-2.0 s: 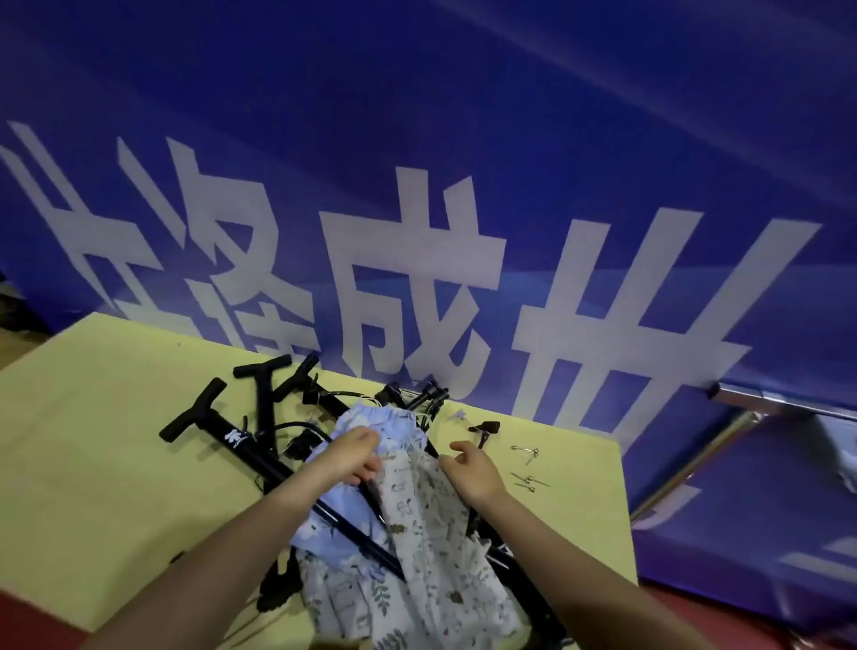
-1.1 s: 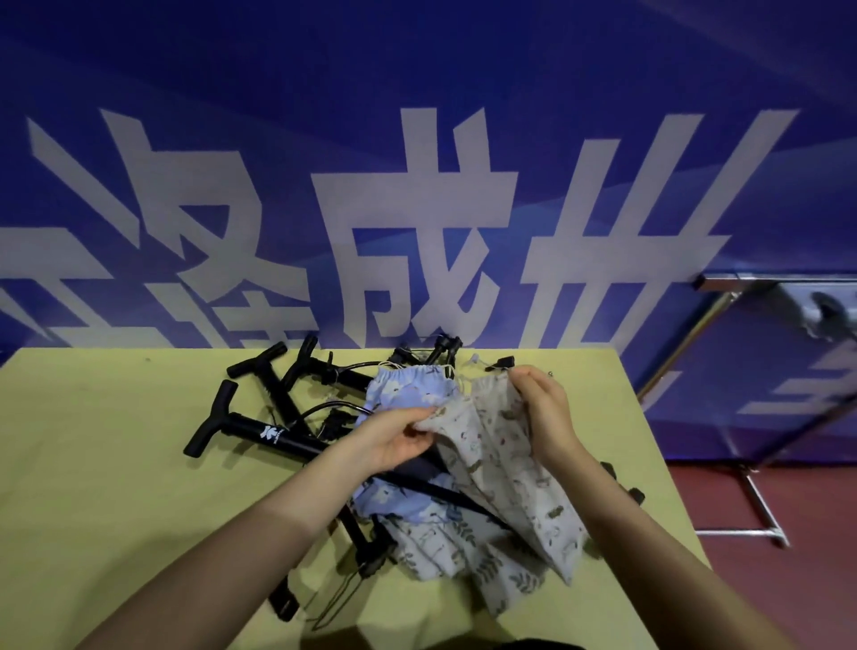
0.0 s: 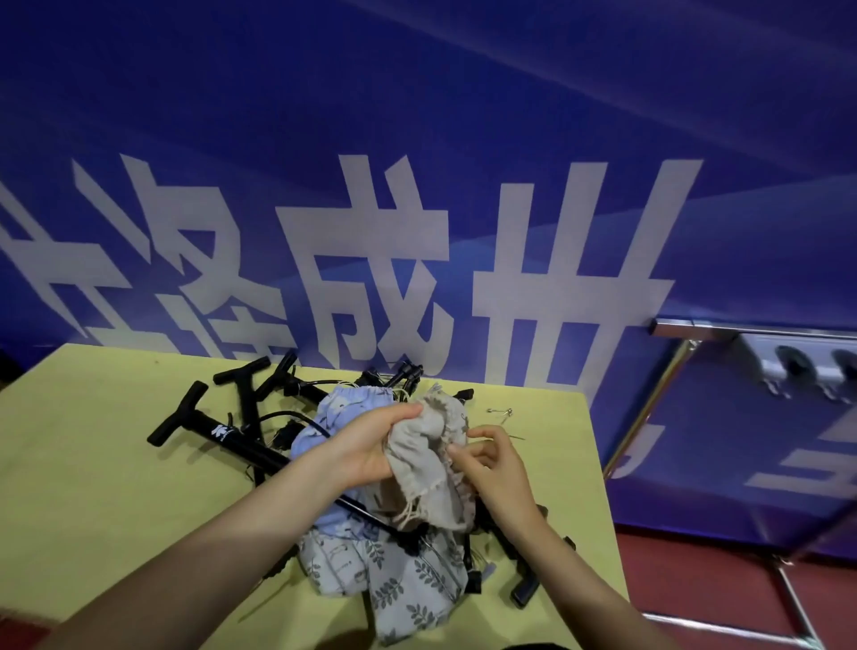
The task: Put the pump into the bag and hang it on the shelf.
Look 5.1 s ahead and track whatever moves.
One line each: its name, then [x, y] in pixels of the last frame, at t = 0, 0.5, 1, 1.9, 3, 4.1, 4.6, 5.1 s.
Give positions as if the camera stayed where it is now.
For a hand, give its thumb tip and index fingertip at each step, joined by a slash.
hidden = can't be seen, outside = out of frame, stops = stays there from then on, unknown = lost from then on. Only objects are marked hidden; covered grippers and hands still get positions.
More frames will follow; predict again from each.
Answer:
beige printed drawstring bag: [430, 462] [435, 448] [451, 465] [446, 463] [438, 470] [400, 469] [385, 461] [260, 398]
left hand: [429, 412]/[441, 426] [440, 390]/[450, 413] [436, 396]/[441, 411] [423, 401]/[437, 415] [441, 418]/[446, 430] [358, 418]/[382, 424] [325, 378]/[342, 388] [210, 315]/[241, 332]
right hand: [444, 450]/[462, 439] [463, 413]/[461, 429] [511, 413]/[507, 419] [514, 418]/[490, 424] [528, 421]/[523, 440] [420, 473]/[421, 437] [408, 459]/[405, 459] [361, 444]/[365, 455]

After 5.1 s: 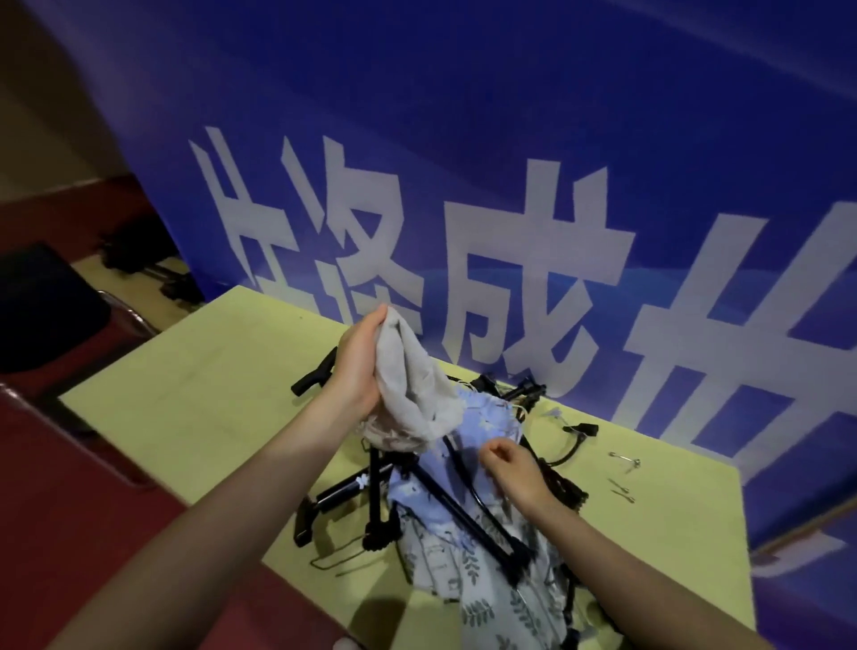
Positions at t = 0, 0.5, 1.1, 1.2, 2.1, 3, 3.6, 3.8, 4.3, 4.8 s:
beige printed drawstring bag: [408, 391] [358, 420] [413, 400] [425, 427] [481, 494] stops
black hand pump: [418, 472] [411, 463] [437, 315] [457, 313] [525, 317] [540, 373] [549, 376] [554, 378] [557, 366] [568, 365]
left hand: [386, 305]/[401, 324] [331, 347]/[344, 357] [376, 337]/[391, 350] [406, 366]/[417, 376] [557, 319]/[556, 334] [533, 345]/[534, 354] [537, 337]/[534, 363] [547, 347]/[540, 369] [561, 341]/[562, 368] [581, 348]/[583, 375]
right hand: [479, 456]/[483, 469] [440, 490]/[447, 506] [512, 397]/[513, 424] [535, 399]/[534, 428] [636, 422]/[628, 442] [781, 474]/[720, 477] [772, 500]/[763, 507] [786, 509]/[779, 508] [777, 507]/[752, 508] [771, 470]/[762, 469]

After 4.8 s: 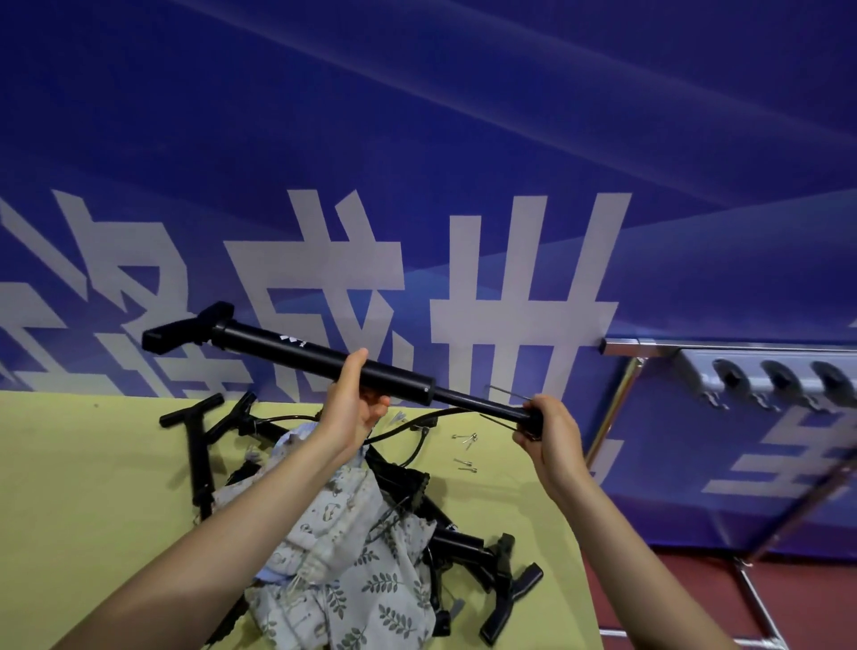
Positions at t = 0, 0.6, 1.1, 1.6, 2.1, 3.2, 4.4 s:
black hand pump: [348, 369] [355, 377] [348, 382] [366, 415] [353, 446] [388, 469] [393, 498]
left hand: [368, 350]/[375, 373] [410, 376]/[419, 401] [391, 386]/[392, 394] [379, 395]/[392, 405] [371, 406]/[368, 418] [392, 429]/[418, 455] [407, 437]/[435, 472]
right hand: [530, 405]/[524, 407] [486, 407]/[467, 409] [460, 419]/[445, 433] [398, 375]/[373, 384] [428, 335]/[402, 350] [448, 329]/[461, 349] [463, 353]/[465, 363]

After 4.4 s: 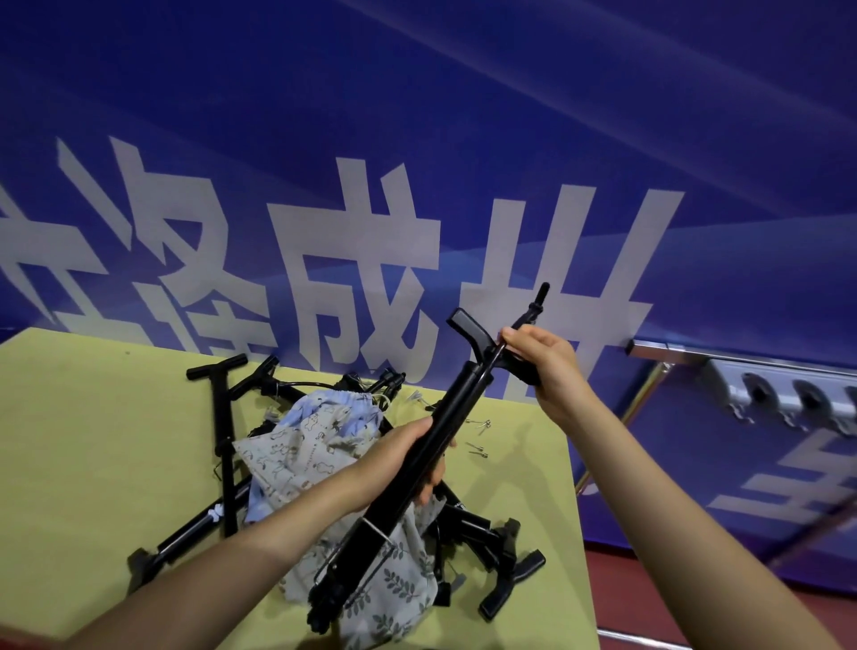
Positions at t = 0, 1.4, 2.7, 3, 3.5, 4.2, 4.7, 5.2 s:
beige printed drawstring bag: [305, 466] [305, 466] [305, 466] [305, 466] [331, 483] [338, 437] [354, 367] [352, 450]
black hand pump: [415, 466] [395, 482] [464, 405] [473, 414] [494, 402] [502, 376] [523, 341] [470, 347]
left hand: [433, 410]/[457, 447] [418, 355]/[442, 395] [415, 426]/[436, 465] [418, 431]/[439, 465] [333, 403]/[343, 413] [341, 396]/[346, 412] [376, 367]/[380, 345] [309, 429]/[315, 434]
right hand: [497, 334]/[499, 344] [479, 377]/[464, 384] [425, 441]/[435, 425] [429, 447]/[442, 433] [446, 442]/[466, 422] [449, 403]/[469, 396] [468, 362]/[487, 357] [417, 378]/[441, 363]

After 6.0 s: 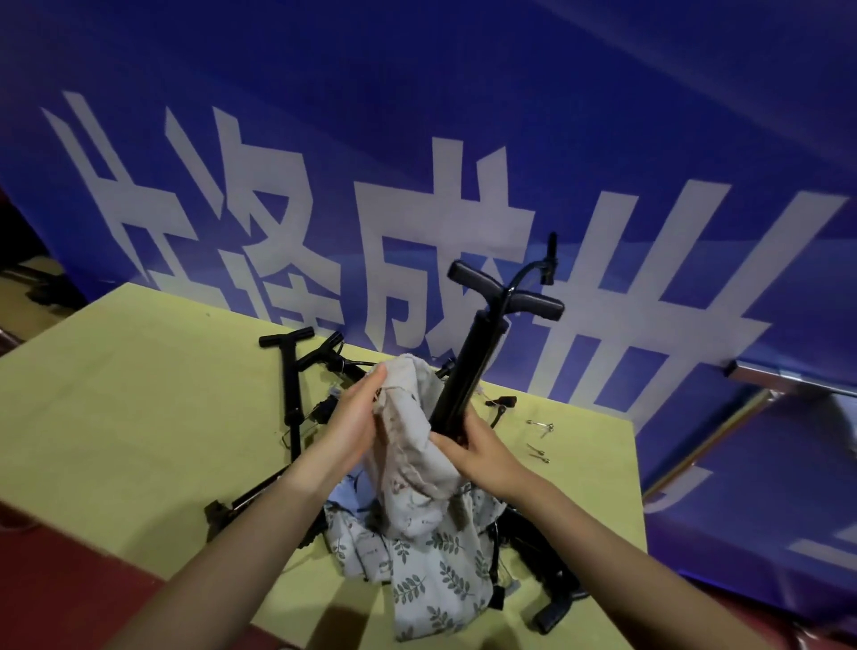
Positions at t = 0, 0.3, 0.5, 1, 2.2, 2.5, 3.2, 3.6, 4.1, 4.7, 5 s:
beige printed drawstring bag: [412, 456] [442, 494] [445, 500] [461, 484] [463, 489] [462, 493] [488, 519] [495, 485] [493, 477] [500, 473] [492, 491]
black hand pump: [462, 382] [444, 387] [435, 381] [435, 374] [432, 391] [434, 386] [491, 417] [497, 413] [501, 413] [496, 391] [483, 410]
left hand: [385, 367]/[403, 372] [406, 371]/[430, 363] [413, 358]/[434, 373] [415, 341]/[444, 360] [428, 364]/[434, 376] [431, 369]/[438, 375] [480, 390]/[467, 384] [450, 364]/[453, 367] [413, 338]/[387, 380] [419, 301]/[450, 293] [475, 367]/[477, 319]
right hand: [423, 430]/[436, 390] [450, 405]/[438, 418] [448, 416]/[430, 421] [495, 426]/[473, 453] [529, 428]/[508, 439] [545, 450]/[534, 445] [531, 337]/[521, 340] [533, 350]/[512, 359] [530, 362]/[523, 370] [517, 358]/[513, 367] [494, 383]/[491, 385]

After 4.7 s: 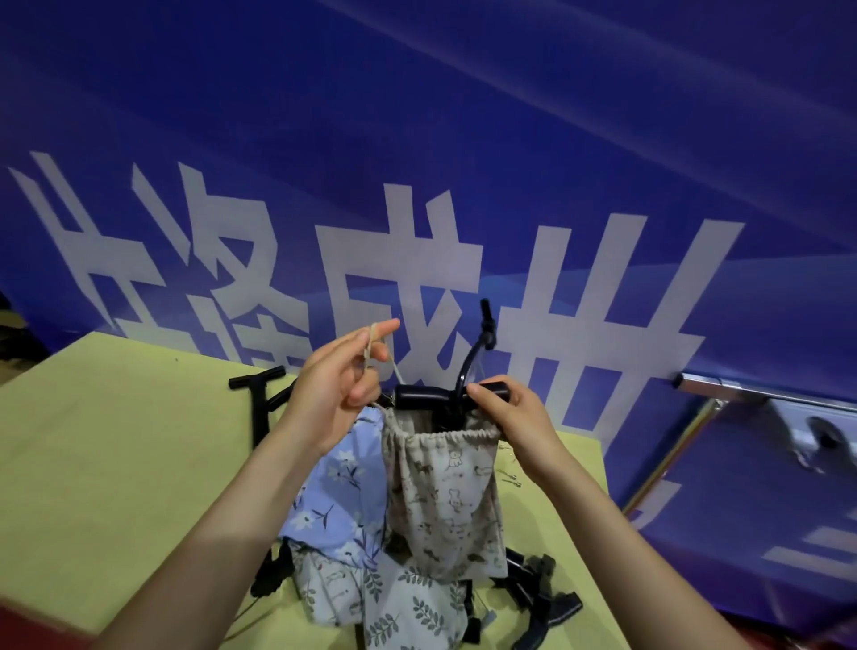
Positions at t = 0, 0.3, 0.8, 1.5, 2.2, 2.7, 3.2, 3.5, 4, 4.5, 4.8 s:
beige printed drawstring bag: [446, 493] [441, 512] [445, 509] [448, 505] [451, 515] [452, 518] [461, 517] [431, 477] [397, 448] [404, 453] [481, 424]
black hand pump: [450, 415] [437, 435] [425, 436] [438, 434] [450, 449] [456, 448] [470, 450] [450, 409] [417, 411] [419, 407] [522, 376]
left hand: [367, 334]/[397, 324] [426, 393]/[426, 348] [422, 408]/[426, 409] [434, 414]/[435, 419] [426, 394]/[431, 405] [415, 382]/[427, 392] [442, 391]/[452, 401] [441, 325]/[463, 345] [429, 337]/[463, 319] [446, 339]/[454, 332] [531, 304]/[547, 317]
right hand: [467, 382]/[465, 391] [447, 408]/[445, 411] [508, 403]/[503, 399] [496, 372]/[495, 353] [499, 398]/[494, 367] [494, 413]/[485, 394] [491, 407]/[482, 394] [484, 363]/[482, 344] [437, 356]/[440, 344] [449, 337]/[448, 299] [543, 284]/[527, 268]

